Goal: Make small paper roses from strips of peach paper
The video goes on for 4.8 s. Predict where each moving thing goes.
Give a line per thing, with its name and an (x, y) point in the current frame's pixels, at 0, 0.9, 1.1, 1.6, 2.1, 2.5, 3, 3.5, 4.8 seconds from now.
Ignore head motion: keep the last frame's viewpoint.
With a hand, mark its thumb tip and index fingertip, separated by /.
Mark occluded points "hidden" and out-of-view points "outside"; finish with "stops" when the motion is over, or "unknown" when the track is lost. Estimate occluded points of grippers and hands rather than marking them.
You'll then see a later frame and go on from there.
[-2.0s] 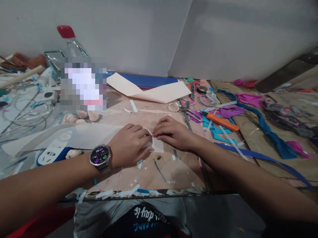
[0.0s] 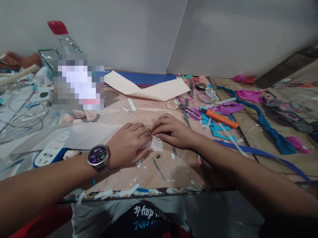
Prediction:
left hand: (152, 149)/(152, 140) (149, 144)/(150, 137) (147, 141)/(148, 130) (145, 139)/(145, 131) (146, 140)/(144, 133) (145, 139)/(145, 128) (145, 140)/(149, 129) (145, 139)/(148, 129) (145, 140)/(150, 131)

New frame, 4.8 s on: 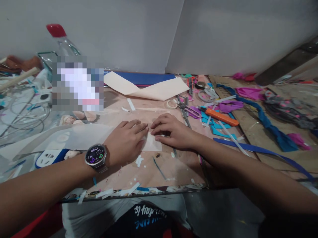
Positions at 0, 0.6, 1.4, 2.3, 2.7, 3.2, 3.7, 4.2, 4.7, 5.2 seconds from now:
left hand: (144, 139)/(150, 130) (144, 139)/(146, 126) (143, 144)/(148, 140) (144, 143)/(148, 135) (150, 146)/(147, 138) (150, 146)/(146, 137) (148, 144)/(146, 136) (148, 144)/(146, 138) (148, 144)/(146, 139) (148, 144)/(147, 136)
right hand: (155, 138)/(151, 136) (156, 141)/(151, 138) (163, 135)/(161, 144) (166, 137)/(154, 138) (166, 138)/(153, 139) (161, 134)/(150, 131) (157, 143)/(149, 136) (161, 138)/(150, 143) (158, 141)/(151, 141) (158, 140)/(156, 145)

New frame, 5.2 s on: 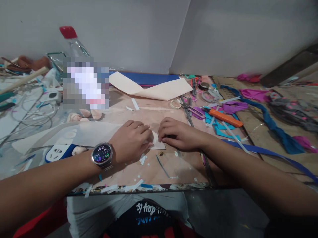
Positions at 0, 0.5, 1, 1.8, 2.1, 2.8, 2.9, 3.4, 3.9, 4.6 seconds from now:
long pale peach paper strip: (88, 134) (89, 134) (87, 137) (86, 138) (85, 139) (82, 140) (82, 140) (79, 144) (91, 154) (112, 173)
left hand: (152, 143)/(151, 135) (151, 136)/(155, 130) (151, 133)/(151, 136) (154, 133)/(152, 137) (153, 132)/(152, 136) (150, 129)/(150, 130) (151, 130)/(151, 131) (152, 134)/(150, 131) (137, 138)/(138, 130) (158, 141)/(156, 131)
right hand: (162, 139)/(160, 143) (163, 140)/(160, 145) (159, 146)/(159, 136) (159, 136)/(157, 134) (161, 133)/(158, 134) (158, 139)/(156, 126) (157, 135)/(155, 127) (158, 131)/(156, 128) (161, 130)/(158, 126) (158, 138)/(153, 132)

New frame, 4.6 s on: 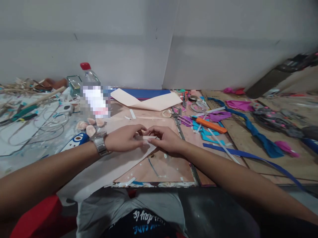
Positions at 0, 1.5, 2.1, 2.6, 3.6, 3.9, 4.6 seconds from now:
left hand: (147, 142)/(147, 135) (146, 135)/(146, 139) (146, 135)/(147, 139) (146, 135)/(146, 140) (147, 138)/(146, 142) (145, 136)/(146, 139) (145, 136)/(146, 140)

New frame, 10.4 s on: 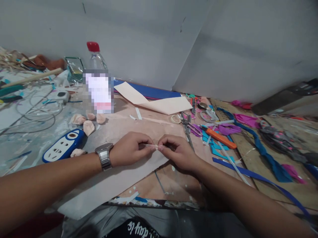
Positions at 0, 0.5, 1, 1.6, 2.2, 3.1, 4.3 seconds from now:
left hand: (156, 148)/(154, 151) (158, 149)/(150, 154) (155, 147)/(150, 154) (153, 149)/(151, 154) (144, 147)/(151, 152) (154, 149)/(153, 153) (155, 146)/(152, 151)

